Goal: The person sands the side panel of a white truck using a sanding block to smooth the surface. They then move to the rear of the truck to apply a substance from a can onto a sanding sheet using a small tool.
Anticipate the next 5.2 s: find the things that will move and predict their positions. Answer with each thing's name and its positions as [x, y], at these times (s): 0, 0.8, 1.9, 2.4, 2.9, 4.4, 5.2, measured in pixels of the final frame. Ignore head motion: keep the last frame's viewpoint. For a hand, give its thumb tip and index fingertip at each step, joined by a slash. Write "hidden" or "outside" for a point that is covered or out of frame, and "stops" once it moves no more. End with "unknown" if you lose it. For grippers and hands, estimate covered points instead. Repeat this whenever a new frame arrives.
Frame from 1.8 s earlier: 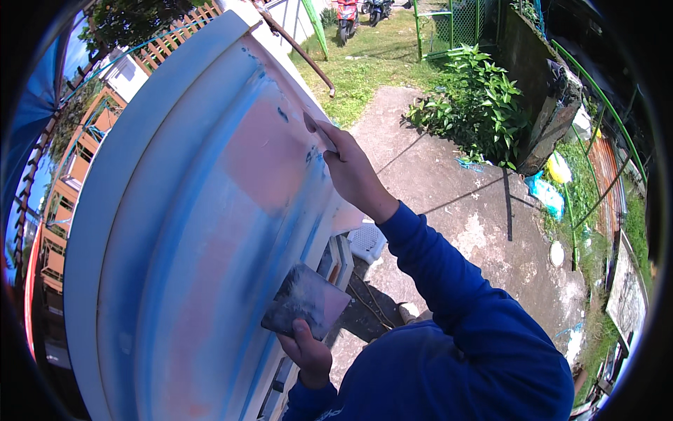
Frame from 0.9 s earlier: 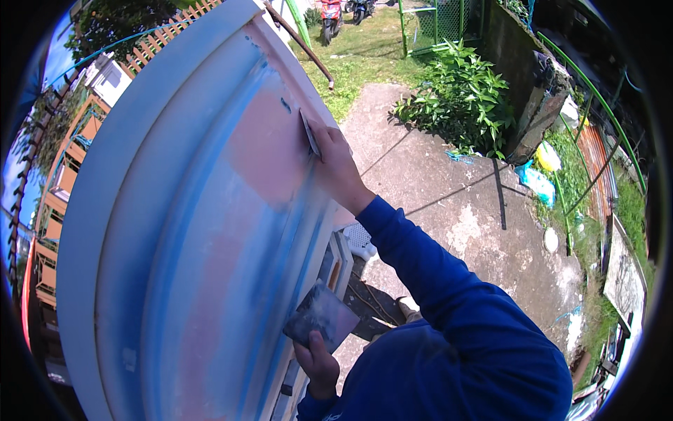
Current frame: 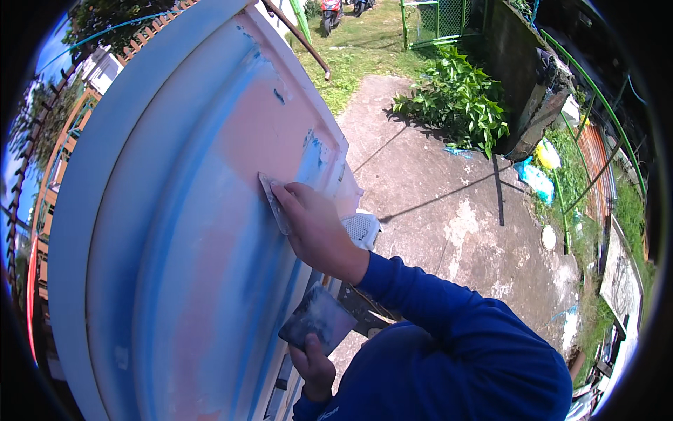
dark metal putty scraper with pink filler: [318, 323] [317, 322] [308, 247] [277, 285] [289, 308] [305, 308] [299, 332]
light gray metal putty spreader: [273, 202] [302, 123] [389, 209] [327, 106] [290, 87] [282, 69] [237, 199]
left hand: [309, 337]/[302, 318] [307, 336]/[301, 318] [299, 265]/[289, 241] [267, 311]/[242, 288] [279, 323]/[263, 303] [296, 324]/[288, 304] [288, 348]/[275, 326]
right hand: [298, 213]/[283, 176] [314, 149]/[302, 111] [402, 229]/[372, 210] [338, 134]/[317, 96] [302, 106]/[290, 75] [297, 94]/[283, 61] [267, 212]/[236, 160]

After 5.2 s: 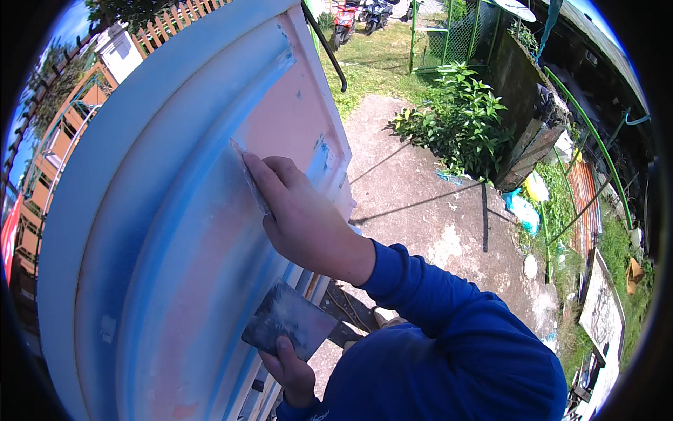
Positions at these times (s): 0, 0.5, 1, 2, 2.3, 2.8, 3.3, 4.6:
dark metal putty scraper with pink filler: [289, 324] [294, 320] [289, 324] [312, 262] [296, 312] [301, 332] [310, 327] [298, 312]
light gray metal putty spreader: [252, 181] [308, 78] [280, 91] [402, 231] [381, 190] [273, 138] [307, 196] [293, 116]
left hand: [277, 338]/[265, 317] [284, 335]/[272, 315] [278, 337]/[267, 318] [292, 272]/[288, 250] [279, 327]/[267, 310] [286, 350]/[272, 335] [293, 344]/[281, 330] [287, 325]/[269, 312]
right hand: [277, 199]/[259, 144] [317, 97]/[311, 69] [285, 122]/[286, 81] [406, 250]/[395, 224] [420, 168]/[376, 170] [285, 169]/[264, 137] [314, 226]/[297, 204] [304, 156]/[297, 105]

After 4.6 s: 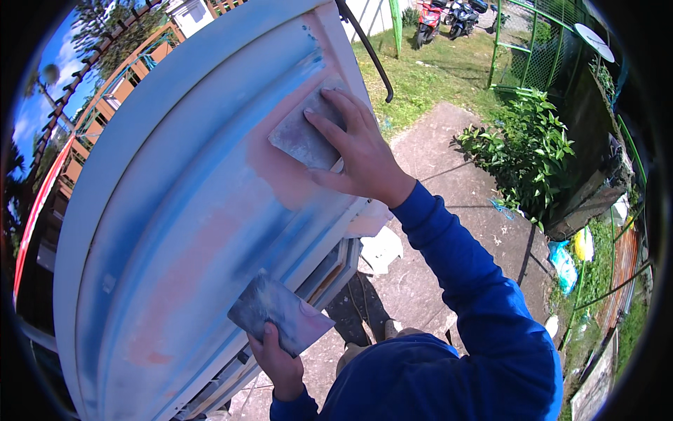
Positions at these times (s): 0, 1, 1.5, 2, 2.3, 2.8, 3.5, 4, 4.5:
dark metal putty scraper with pink filler: [280, 316] [295, 301] [343, 251] [276, 312] [273, 327] [281, 330] [248, 330] [273, 378] outside
light gray metal putty spreader: [310, 128] [380, 219] [401, 276] [377, 102] [367, 94] [289, 164] [287, 318] [285, 338] outside
left hand: [263, 324]/[255, 306] [281, 310]/[274, 293] [335, 253]/[331, 233] [262, 321]/[252, 305] [261, 336]/[253, 322] [267, 341]/[258, 325] [231, 341]/[232, 324] [262, 383]/[261, 370] outside
right hand: [317, 171]/[315, 118] [386, 244]/[384, 202] [400, 290]/[388, 273] [389, 101]/[389, 91] [383, 91]/[384, 83] [309, 157]/[308, 142] [299, 325]/[274, 318] [309, 346]/[281, 348] outside

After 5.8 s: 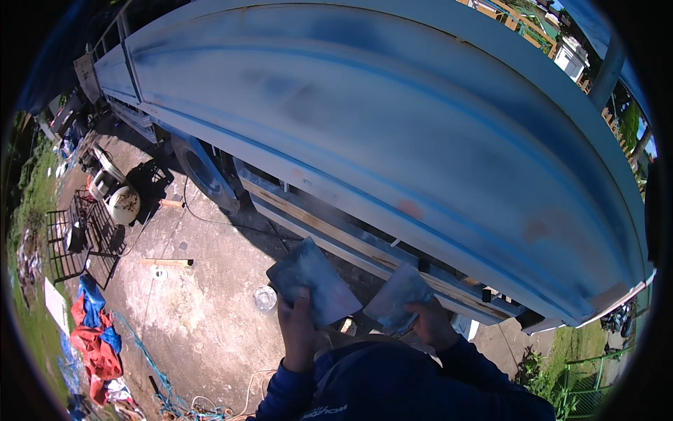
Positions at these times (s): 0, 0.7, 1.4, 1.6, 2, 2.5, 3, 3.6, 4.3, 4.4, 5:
dark metal putty scraper with pink filler: [313, 283] [301, 294] [202, 245] [170, 247] [145, 220] [109, 188] [99, 136] [105, 112] [110, 105] [110, 104] [122, 74]
light gray metal putty spreader: [400, 299] [332, 228] [209, 205] [173, 209] [152, 186] [118, 158] [113, 104] [127, 80] [134, 78] [134, 77] [134, 47]
left hand: [299, 288]/[298, 278] [289, 294]/[294, 278] [192, 246]/[197, 240] [162, 247]/[168, 242] [137, 218]/[145, 215] [103, 187]/[112, 183] [93, 134]/[101, 130] [101, 103]/[110, 99] [106, 95]/[117, 88] [106, 95]/[116, 87] [114, 73]/[123, 67]
right hand: [406, 305]/[407, 288] [364, 230]/[345, 219] [326, 285]/[326, 277] [286, 256]/[286, 250] [162, 217]/[156, 208] [114, 194]/[105, 187] [136, 87]/[140, 69] [193, 36]/[204, 22] [186, 37]/[207, 21] [188, 37]/[206, 20] [130, 101]/[119, 89]

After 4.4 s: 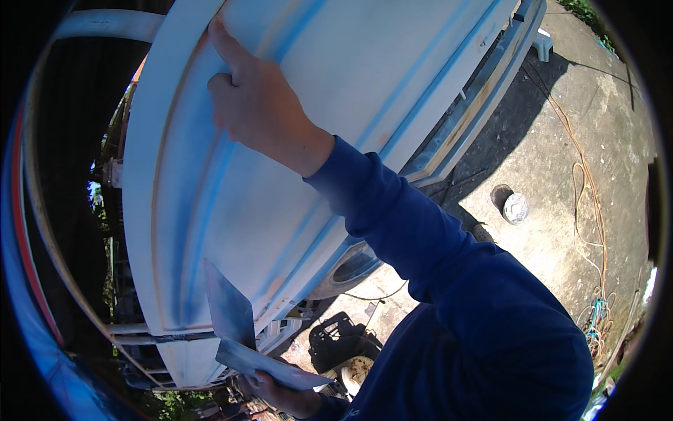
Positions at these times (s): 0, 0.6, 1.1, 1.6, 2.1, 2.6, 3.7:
dark metal putty scraper with pink filler: [270, 365] [216, 325] [219, 333] [207, 360] [206, 341] [214, 338] [224, 353]
light gray metal putty spreader: [229, 305] [163, 281] [170, 291] [148, 303] [157, 275] [164, 271] [174, 290]
left hand: [251, 374]/[236, 350] [207, 345]/[200, 323] [206, 350]/[201, 327] [191, 375]/[186, 355] [212, 350]/[188, 337] [210, 346]/[192, 329] [241, 358]/[205, 357]
right hand: [224, 89]/[215, 41] [304, 299]/[262, 328] [282, 319]/[247, 337] [282, 171]/[216, 149] outside [246, 40]/[236, 12] [257, 34]/outside

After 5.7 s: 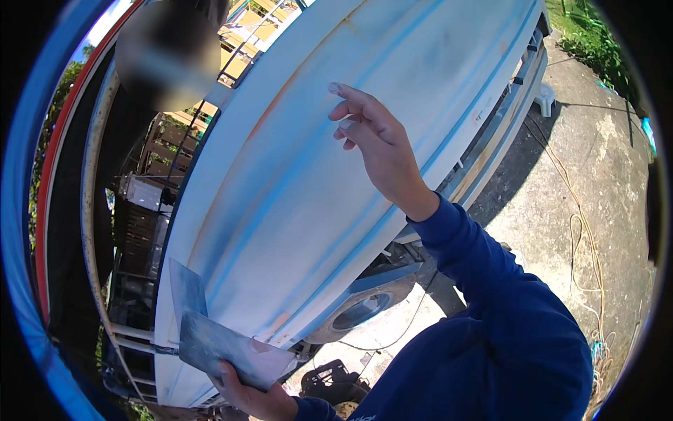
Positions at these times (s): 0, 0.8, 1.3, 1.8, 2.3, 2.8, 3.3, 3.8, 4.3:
dark metal putty scraper with pink filler: [236, 350] [235, 332] [240, 337] [238, 347] [244, 348] [251, 301] [240, 314] [241, 316] [248, 313]
light gray metal putty spreader: [187, 289] [193, 264] [197, 266] [196, 276] [200, 280] [204, 254] [191, 256] [208, 246] [211, 240]
left hand: [243, 361]/[216, 356] [247, 340]/[219, 331] [227, 350]/[209, 337] [253, 352]/[219, 349] [247, 356]/[217, 347] [240, 315]/[227, 299] [222, 331]/[209, 316] [244, 330]/[213, 323] [242, 316]/[217, 306]
right hand: [351, 128]/[333, 91] [324, 92]/[320, 62] [325, 102]/[317, 68] [316, 112]/[313, 73] [266, 188]/[258, 146] [334, 266]/[288, 291] [352, 214]/[313, 204] [369, 61]/[358, 35] [342, 73]/[342, 42]

